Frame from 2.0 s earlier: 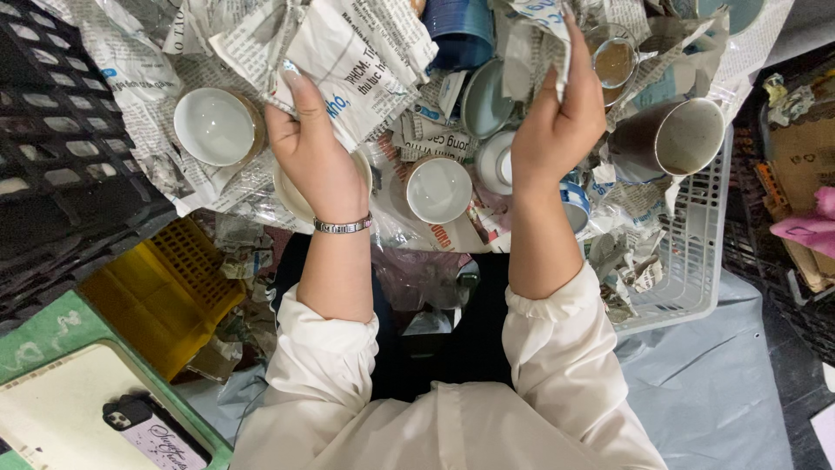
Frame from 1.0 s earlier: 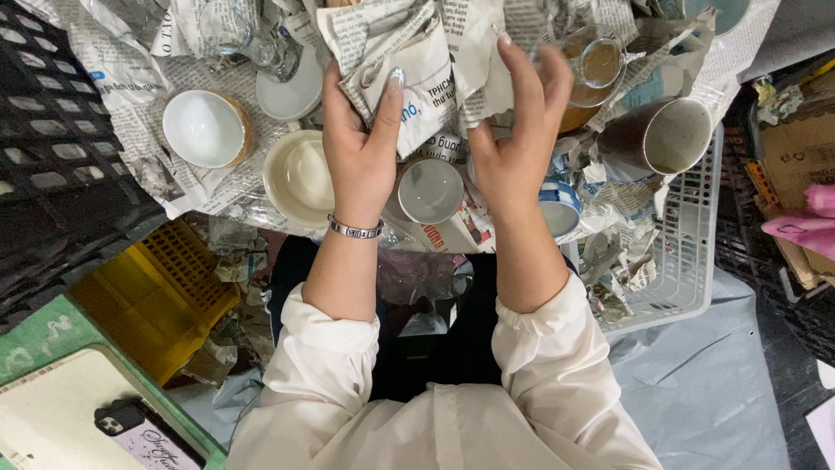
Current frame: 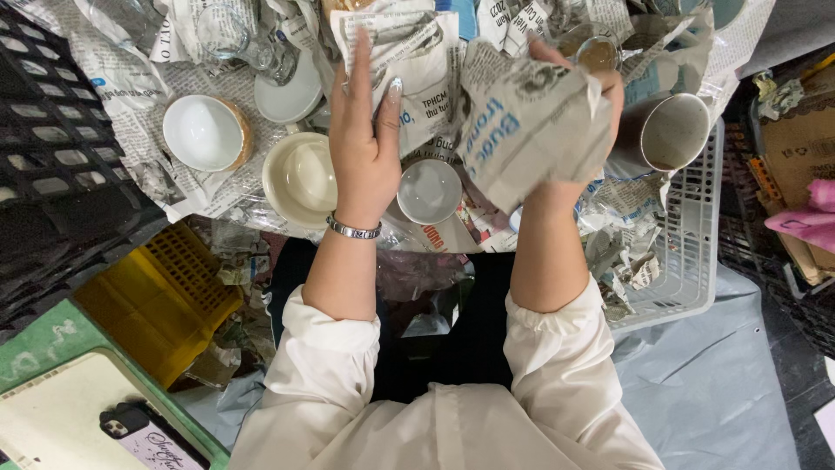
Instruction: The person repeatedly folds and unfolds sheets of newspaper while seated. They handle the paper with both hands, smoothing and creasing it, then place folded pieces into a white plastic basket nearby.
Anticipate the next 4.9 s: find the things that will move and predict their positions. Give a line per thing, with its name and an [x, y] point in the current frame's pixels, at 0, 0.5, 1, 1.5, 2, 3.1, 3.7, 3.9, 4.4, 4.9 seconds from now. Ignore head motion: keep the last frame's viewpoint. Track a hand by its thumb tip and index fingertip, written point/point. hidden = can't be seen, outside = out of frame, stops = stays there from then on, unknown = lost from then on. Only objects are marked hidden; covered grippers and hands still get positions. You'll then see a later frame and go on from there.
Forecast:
stack of folded newspaper pieces: [407, 72] [381, 46] [380, 60] [373, 56] [352, 88] [428, 175] [418, 171] [418, 162] stops
small crumpled newspaper sheet: [532, 124] [476, 98] [475, 93] [453, 82] [459, 83] [470, 88] [473, 110] [474, 110] [459, 87] [456, 85]
left hand: [396, 93]/[362, 44] [400, 106]/[400, 60] [412, 98]/[413, 80] [397, 95]/[392, 72] [398, 99]/[399, 81] [444, 134]/[432, 105] [428, 123]/[420, 101] [418, 120]/[413, 106] [404, 105]/[386, 121] [396, 104]/[394, 93]
right hand: [582, 85]/[577, 91] [515, 91]/[534, 61] [567, 80]/[525, 61] [460, 111]/[526, 49] [517, 93]/[528, 70] [518, 94]/[515, 96] [516, 121]/[517, 105] [526, 94]/[522, 79] [515, 100]/[518, 84] [545, 91]/[532, 92]

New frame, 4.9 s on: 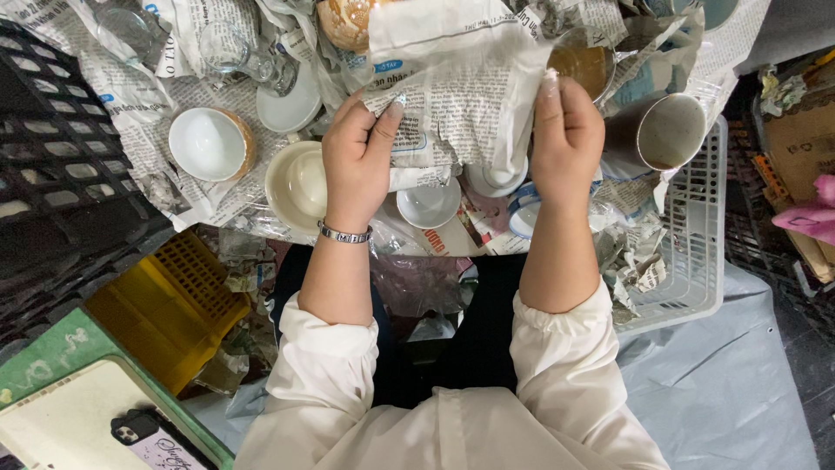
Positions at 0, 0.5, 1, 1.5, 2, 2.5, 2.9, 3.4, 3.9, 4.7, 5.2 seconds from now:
stack of folded newspaper pieces: [415, 170] [422, 183] [424, 178] [400, 138] [420, 117] [420, 148] [406, 110] [420, 74] [388, 72] [415, 90] [474, 103]
small crumpled newspaper sheet: [457, 89] [470, 108] [454, 107] [439, 125] [512, 84] [442, 104] [433, 97] [466, 122] [503, 101] [459, 128] [472, 163]
left hand: [396, 109]/[395, 98] [418, 122]/[414, 111] [389, 110]/[405, 112] [416, 127]/[406, 107] [394, 137]/[420, 113] [420, 134]/[414, 90] [423, 137]/[405, 101] [414, 123]/[409, 103] [370, 111]/[380, 78] [366, 116]/[408, 95] [448, 184]/[459, 120]
right hand: [547, 93]/[534, 94] [497, 128]/[508, 116] [493, 151]/[498, 116] [505, 192]/[502, 101] [529, 100]/[564, 71] [477, 137]/[467, 135] [459, 144]/[478, 111] [481, 139]/[550, 90] [506, 139]/[511, 131] [466, 181]/[464, 164] [493, 139]/[506, 136]

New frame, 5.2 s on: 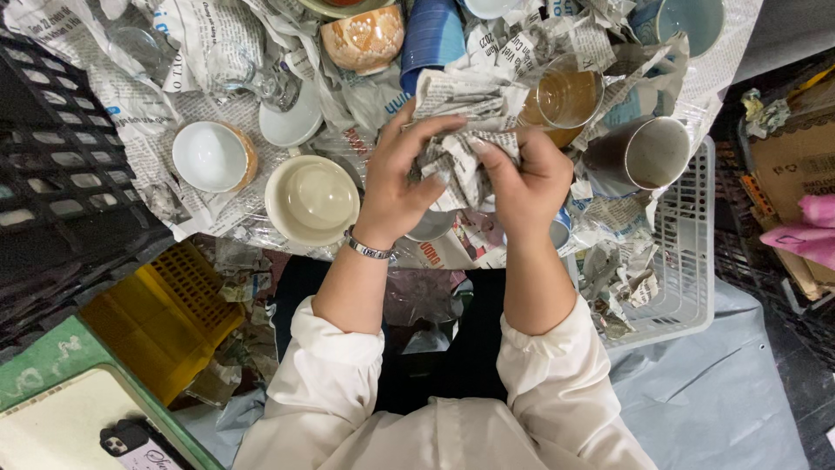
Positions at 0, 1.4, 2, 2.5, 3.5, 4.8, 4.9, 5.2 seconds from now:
stack of folded newspaper pieces: [467, 104] outside outside hidden hidden hidden hidden hidden
small crumpled newspaper sheet: [467, 163] outside outside hidden hidden hidden hidden hidden
large newspaper sheet with blue print: hidden hidden hidden hidden [439, 67] [591, 136] [623, 137] [597, 80]
small clear glass cup: hidden hidden hidden hidden hidden [417, 114] [395, 120] [337, 63]
left hand: [446, 174]/[454, 123] [379, 97]/[399, 62] [394, 83]/[414, 59] [396, 85]/[410, 62] [420, 126]/[419, 96] [442, 149]/[450, 99] [427, 174]/[426, 104] [369, 124]/[343, 76]
right hand: [485, 145]/[497, 143] outside outside unknown

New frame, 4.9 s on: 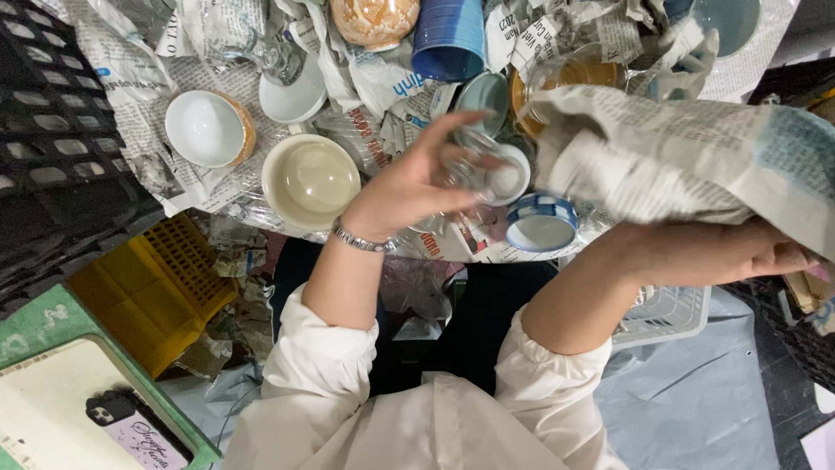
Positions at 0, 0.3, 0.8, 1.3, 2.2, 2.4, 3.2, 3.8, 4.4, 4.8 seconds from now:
large newspaper sheet with blue print: [685, 163] [671, 99] [658, 90] [672, 82] [477, 100] [530, 118] [461, 189] [437, 156] [440, 139] [441, 139]
small clear glass cup: [467, 172] [416, 113] [328, 139] [341, 143] stops
left hand: [471, 191]/[478, 109] [413, 125]/[392, 73] [372, 125]/[357, 113] [360, 123]/[350, 86] [437, 168]/[437, 149] [487, 207]/[464, 187] [399, 147]/[385, 78] [403, 102]/[388, 81] [354, 81]/[334, 61] [325, 77]/[333, 69]
right hand: [776, 213]/[813, 209] [732, 178]/[757, 164] [746, 166]/[780, 140] [763, 159]/[805, 138] [596, 144]/[628, 94] [603, 165]/[692, 106] [546, 122]/[573, 65] [470, 134]/[552, 51] [526, 84]/[523, 84] [551, 79]/[537, 82]

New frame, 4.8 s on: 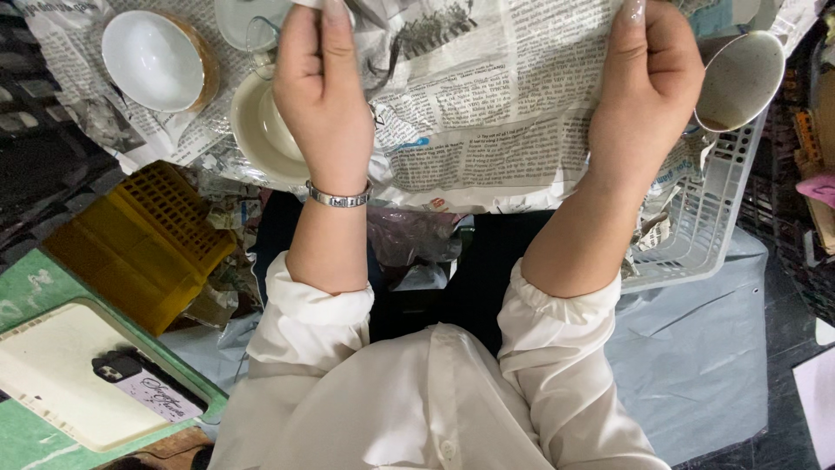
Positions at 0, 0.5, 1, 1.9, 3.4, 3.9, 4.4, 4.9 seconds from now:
large newspaper sheet with blue print: [483, 98] [505, 147] [500, 331] [477, 328] [483, 311] [498, 318] [496, 328] [490, 322]
torn newspaper scrap: hidden hidden hidden hidden [549, 311] [657, 275] [641, 233] hidden
left hand: [337, 18]/[347, 5] [353, 50]/[311, 9] [454, 304]/[446, 299] [413, 392]/[458, 365] [439, 333]/[434, 319] [439, 330]/[431, 319] [445, 335]/[435, 321] [439, 317]/[426, 310]
right hand: [635, 14]/[612, 16] [662, 113]/[673, 101] [570, 339]/[614, 326] [533, 352]/[519, 343] [552, 334]/[549, 326] [657, 276]/[649, 267] [654, 245]/[656, 233] [567, 382]/[564, 321]

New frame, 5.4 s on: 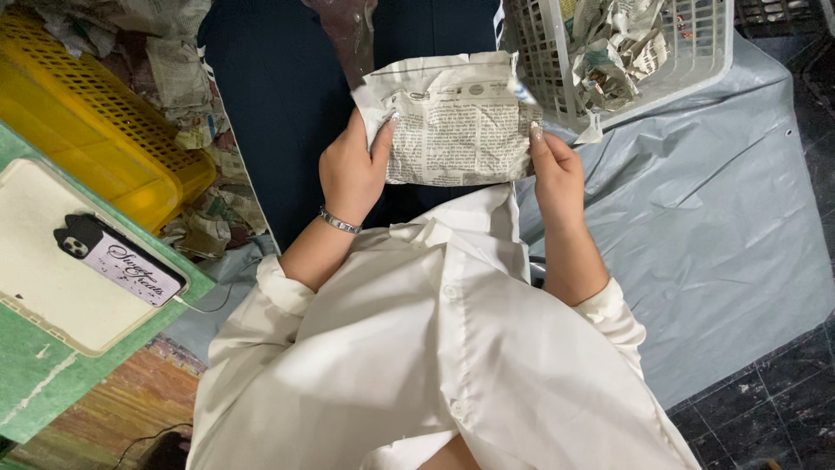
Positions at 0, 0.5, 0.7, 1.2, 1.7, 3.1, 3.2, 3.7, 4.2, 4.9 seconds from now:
large newspaper sheet with blue print: [450, 121] [453, 115] [449, 110] [456, 105] [451, 102] [458, 111] [457, 111] [486, 112] [489, 115] [462, 114]
small newspaper scrap with blue letters: hidden hidden hidden [544, 70] [543, 133] hidden hidden hidden hidden hidden
left hand: [392, 121]/[371, 104] [475, 165]/[486, 126] [494, 164]/[493, 100] [493, 157]/[500, 96] [490, 155]/[497, 92] [462, 191]/[491, 134] [459, 178]/[479, 125] [447, 182]/[458, 133] [423, 178]/[460, 151] [425, 149]/[413, 160]
right hand: [537, 137]/[522, 137] [540, 134]/[527, 135] [537, 135]/[523, 134] [541, 99]/[540, 96] [540, 154]/[535, 156] [533, 126]/[511, 110] [514, 141]/[493, 129] [488, 196]/[484, 176] [537, 147]/[501, 133] [510, 145]/[510, 141]

